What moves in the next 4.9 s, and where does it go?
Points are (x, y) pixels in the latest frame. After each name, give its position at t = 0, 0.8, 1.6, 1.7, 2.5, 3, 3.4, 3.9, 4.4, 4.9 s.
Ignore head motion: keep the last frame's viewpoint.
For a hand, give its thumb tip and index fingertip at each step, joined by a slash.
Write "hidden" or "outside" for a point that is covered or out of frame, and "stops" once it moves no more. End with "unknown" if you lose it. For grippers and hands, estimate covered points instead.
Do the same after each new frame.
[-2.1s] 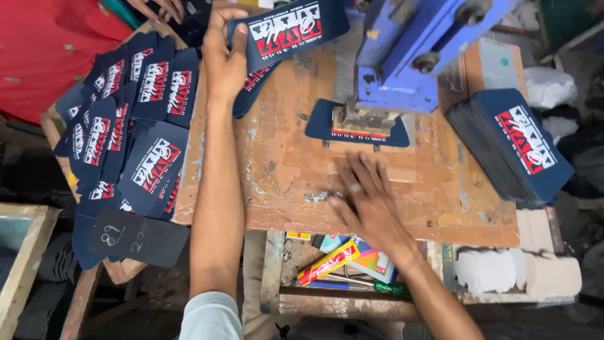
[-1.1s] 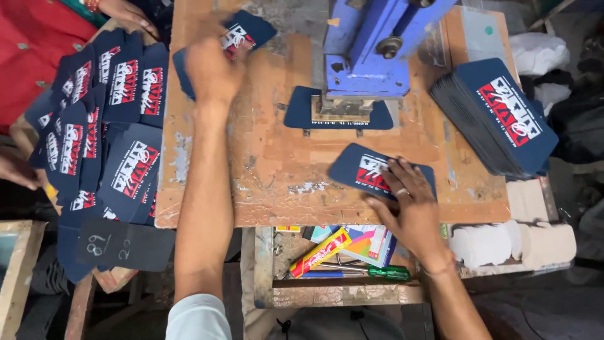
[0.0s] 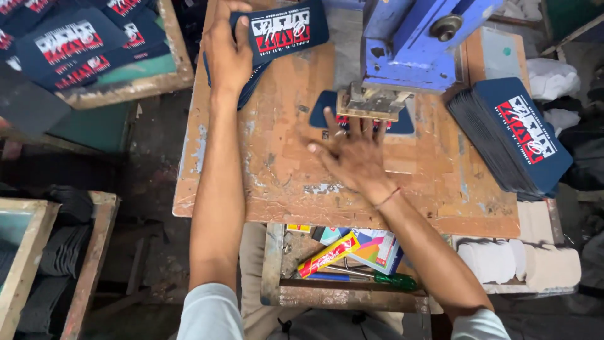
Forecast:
navy printed panel: (280, 30) (284, 19) (276, 45) (249, 57) (249, 57) hidden hidden hidden hidden hidden
navy printed panel: (362, 115) (359, 118) (359, 118) (359, 118) (312, 48) (286, 24) (286, 24) (271, 32) (265, 55) (265, 55)
navy printed panel: (524, 129) (524, 129) (399, 186) (396, 185) (410, 134) (360, 118) (358, 121) (358, 121) (364, 125) (370, 115)
navy printed panel: hidden hidden (523, 136) (523, 136) (523, 136) (523, 136) (523, 136) (447, 166) (393, 193) (393, 195)
left hand: (242, 18)/(243, 10) (238, 12)/(241, 2) (263, 43)/(256, 23) (313, 90)/(312, 79) (276, 36)/(281, 30) (236, 11)/(237, 3) (237, 11)/(238, 3) (227, 21)/(223, 7) (329, 110)/(328, 95) (342, 92)/(343, 69)
right hand: (312, 148)/(331, 110) (387, 205)/(395, 173) (385, 192)/(395, 178) (383, 190)/(392, 176) (357, 156)/(385, 121) (319, 172)/(331, 135) (355, 226)/(363, 191) (460, 185)/(464, 164) (380, 201)/(388, 184) (381, 200)/(389, 184)

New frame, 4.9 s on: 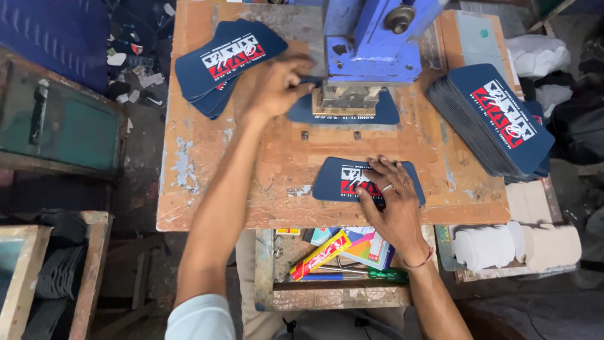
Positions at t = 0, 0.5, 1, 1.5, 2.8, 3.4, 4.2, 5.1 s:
navy printed panel: (343, 107) (248, 63) (244, 59) (244, 61) (246, 60) (241, 64) stops
left hand: (313, 88)/(312, 64) (208, 49)/(211, 43) (202, 46)/(204, 41) (202, 47)/(204, 41) (204, 46)/(207, 40) (247, 78)/(234, 65) (276, 120)/(271, 102) (277, 113)/(271, 97)
right hand: (360, 190)/(366, 173) (357, 193)/(362, 176) (358, 192)/(363, 175) (357, 192)/(361, 176) (357, 192)/(363, 176) (358, 190)/(364, 175) (358, 191)/(362, 174) (367, 174)/(369, 162)

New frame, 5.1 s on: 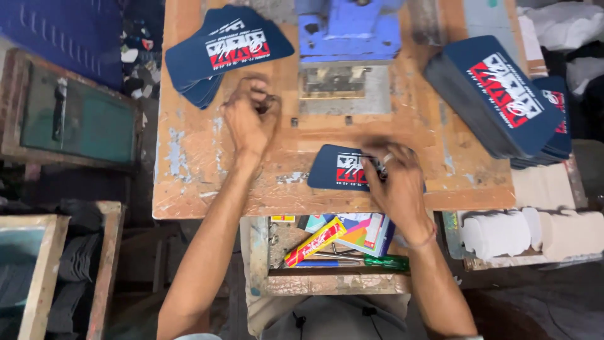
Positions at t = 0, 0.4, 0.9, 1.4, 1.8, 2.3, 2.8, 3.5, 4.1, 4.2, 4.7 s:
navy printed panel: (363, 170) (362, 170) (362, 170) (362, 170) (362, 170) (349, 95) (322, 97) (323, 101) (323, 101) (323, 101) (322, 94)
navy printed panel: (503, 91) (503, 91) (503, 91) (503, 91) (503, 91) (503, 91) (503, 91) (503, 91) (375, 170) (371, 161) (368, 158)
left hand: (273, 102)/(266, 86) (271, 103)/(259, 87) (272, 107)/(263, 88) (270, 106)/(261, 86) (270, 103)/(262, 87) (289, 71)/(286, 64) (289, 98)/(289, 76) (250, 83)/(226, 35) (255, 61)/(220, 22) (272, 63)/(262, 34) (300, 87)/(299, 75)
right hand: (364, 161)/(367, 149) (352, 132)/(350, 120) (351, 129)/(350, 120) (352, 129)/(349, 121) (352, 169)/(352, 138) (313, 135)/(331, 98) (282, 150)/(297, 113) (349, 207)/(350, 174) (375, 197)/(387, 170) (366, 179)/(376, 155) (329, 204)/(345, 164)

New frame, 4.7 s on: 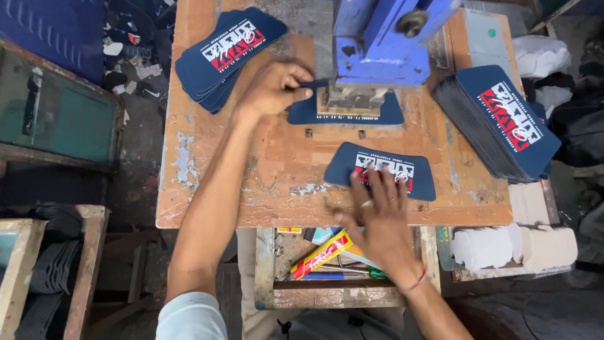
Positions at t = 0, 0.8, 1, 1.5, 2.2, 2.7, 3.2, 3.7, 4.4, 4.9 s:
navy printed panel: (345, 107) (238, 17) (240, 13) (220, 11) (226, 36) (208, 60) (208, 60) hidden hidden hidden
navy printed panel: (379, 172) (338, 111) (340, 108) (334, 110) (334, 110) (343, 114) (283, 33) (270, 37) (257, 30) (261, 26)
navy printed panel: (509, 116) (509, 116) (509, 116) (509, 116) (386, 177) (388, 175) (407, 145) (422, 180) (406, 174) (342, 106)
left hand: (311, 94)/(310, 82) (207, 7)/outside (206, 8)/outside (200, 7)/outside (204, 31)/outside (310, 101)/(308, 88) (257, 36)/(263, 23) (227, 25)/(221, 16) (207, 18)/(210, 9) (212, 20)/(215, 11)
right hand: (336, 215)/(355, 176) (296, 159)/(308, 122) (293, 157)/(308, 121) (340, 210)/(345, 174) (378, 193)/(386, 173) (378, 184)/(386, 172) (347, 168)/(376, 130) (377, 224)/(396, 184) (371, 201)/(387, 174) (311, 154)/(319, 116)

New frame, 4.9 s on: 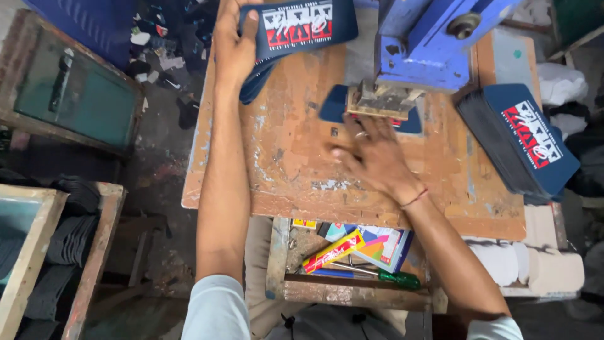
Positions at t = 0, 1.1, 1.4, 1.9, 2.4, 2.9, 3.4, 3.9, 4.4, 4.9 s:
navy printed panel: (298, 25) (296, 24) (296, 24) (261, 45) (261, 45) (261, 45) (261, 45) hidden hidden hidden
navy printed panel: (370, 110) (365, 119) (365, 119) (365, 119) (365, 119) (365, 119) (383, 105) (291, 35) (280, 46) (280, 46)
navy printed panel: (531, 134) (531, 134) (530, 134) (532, 101) (453, 180) (434, 177) (437, 178) (372, 120) stops
thick stack of navy printed panels: (517, 143) (517, 143) (514, 148) (526, 108) (520, 108) stops
left hand: (255, 13)/(259, 4) (252, 11)/(256, 1) (252, 12)/(256, 2) (286, 75)/(279, 23) (275, 72)/(253, 30) (332, 101)/(334, 86) (348, 80)/(353, 71) (250, 11)/(251, 5) (257, 45)/(256, 17) (324, 113)/(325, 93)
right hand: (337, 153)/(347, 117) (411, 193)/(430, 164) (498, 182)/(568, 164) (513, 134)/(567, 105) (437, 200)/(443, 182) (403, 189)/(414, 171) (382, 214)/(405, 175) (319, 164)/(333, 127) (324, 181)/(337, 137) (328, 165)/(341, 131)

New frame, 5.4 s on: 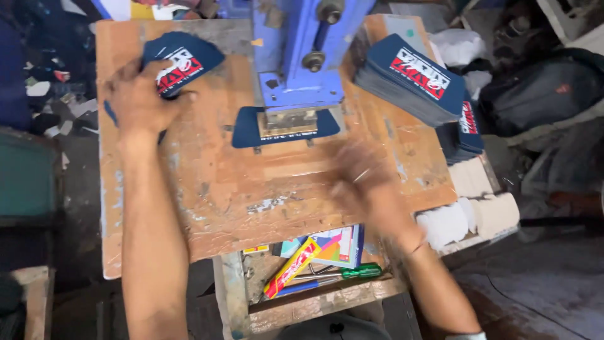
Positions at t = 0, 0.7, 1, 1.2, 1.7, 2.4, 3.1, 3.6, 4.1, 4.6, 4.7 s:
navy printed panel: (286, 127) (286, 127) (286, 127) (289, 127) (238, 62) (166, 83) (163, 72) (163, 72) (163, 72) (163, 72) hidden
navy printed panel: (418, 74) (361, 173) (356, 172) (357, 175) (370, 167) (288, 123) (290, 121) (290, 121) (289, 124) (229, 54) (201, 58)
navy printed panel: hidden (421, 73) (421, 73) (421, 73) (421, 73) (421, 73) (421, 73) (409, 96) (351, 167) (370, 146) (348, 127)
left hand: (196, 101)/(168, 66) (189, 93)/(157, 66) (239, 102)/(226, 90) (251, 120)/(247, 103) (211, 76)/(216, 54) (245, 130)/(222, 69) (187, 87)/(155, 63) (194, 87)/(155, 61) (254, 119)/(248, 103) (205, 71)/(212, 52) (177, 57)/(178, 47)
right hand: (334, 188)/(334, 160) (357, 194)/(365, 172) (328, 189)/(337, 174) (330, 190)/(338, 176) (335, 212)/(348, 171) (259, 181)/(261, 140) (316, 218)/(313, 187) (407, 128)/(404, 103) (341, 179)/(349, 160) (325, 183)/(346, 144) (299, 167)/(316, 124)

